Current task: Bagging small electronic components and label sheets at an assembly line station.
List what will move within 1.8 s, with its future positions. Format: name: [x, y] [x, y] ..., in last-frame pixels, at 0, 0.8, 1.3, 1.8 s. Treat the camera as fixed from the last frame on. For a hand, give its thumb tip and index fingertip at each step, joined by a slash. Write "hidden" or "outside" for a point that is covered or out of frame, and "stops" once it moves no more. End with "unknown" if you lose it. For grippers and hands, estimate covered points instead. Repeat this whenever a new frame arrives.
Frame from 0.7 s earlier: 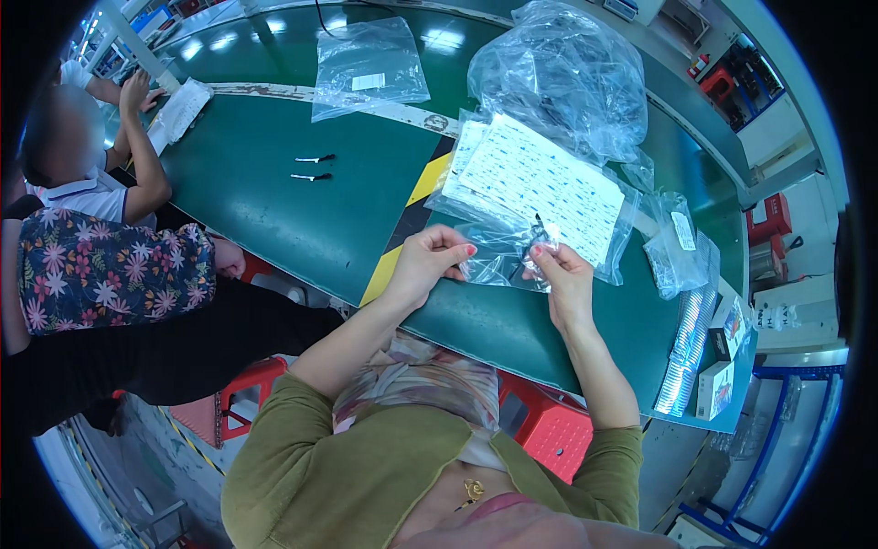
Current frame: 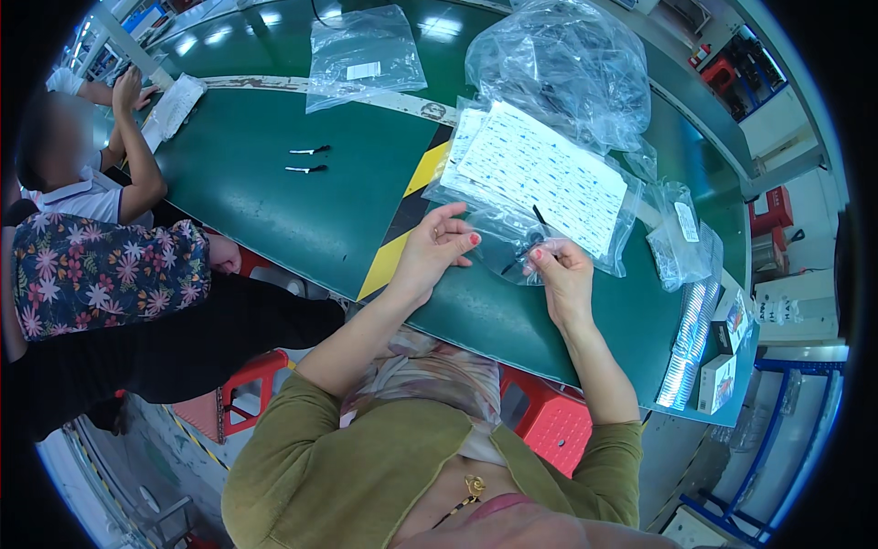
small clear plastic bag of components: [505, 247] [506, 271] [501, 258] [501, 258]
small black electronic component: [540, 218] [545, 267] [572, 159] [588, 177]
white label sheet with blue print: [545, 172] [545, 172] [544, 184] [537, 200]
left hand: [472, 236]/[465, 211] [532, 256]/[536, 256] [560, 152]/[561, 157] [575, 173]/[575, 179]
right hand: [535, 252]/[535, 249] [548, 274]/[552, 259] [611, 178]/[599, 168] [612, 228]/[616, 214]

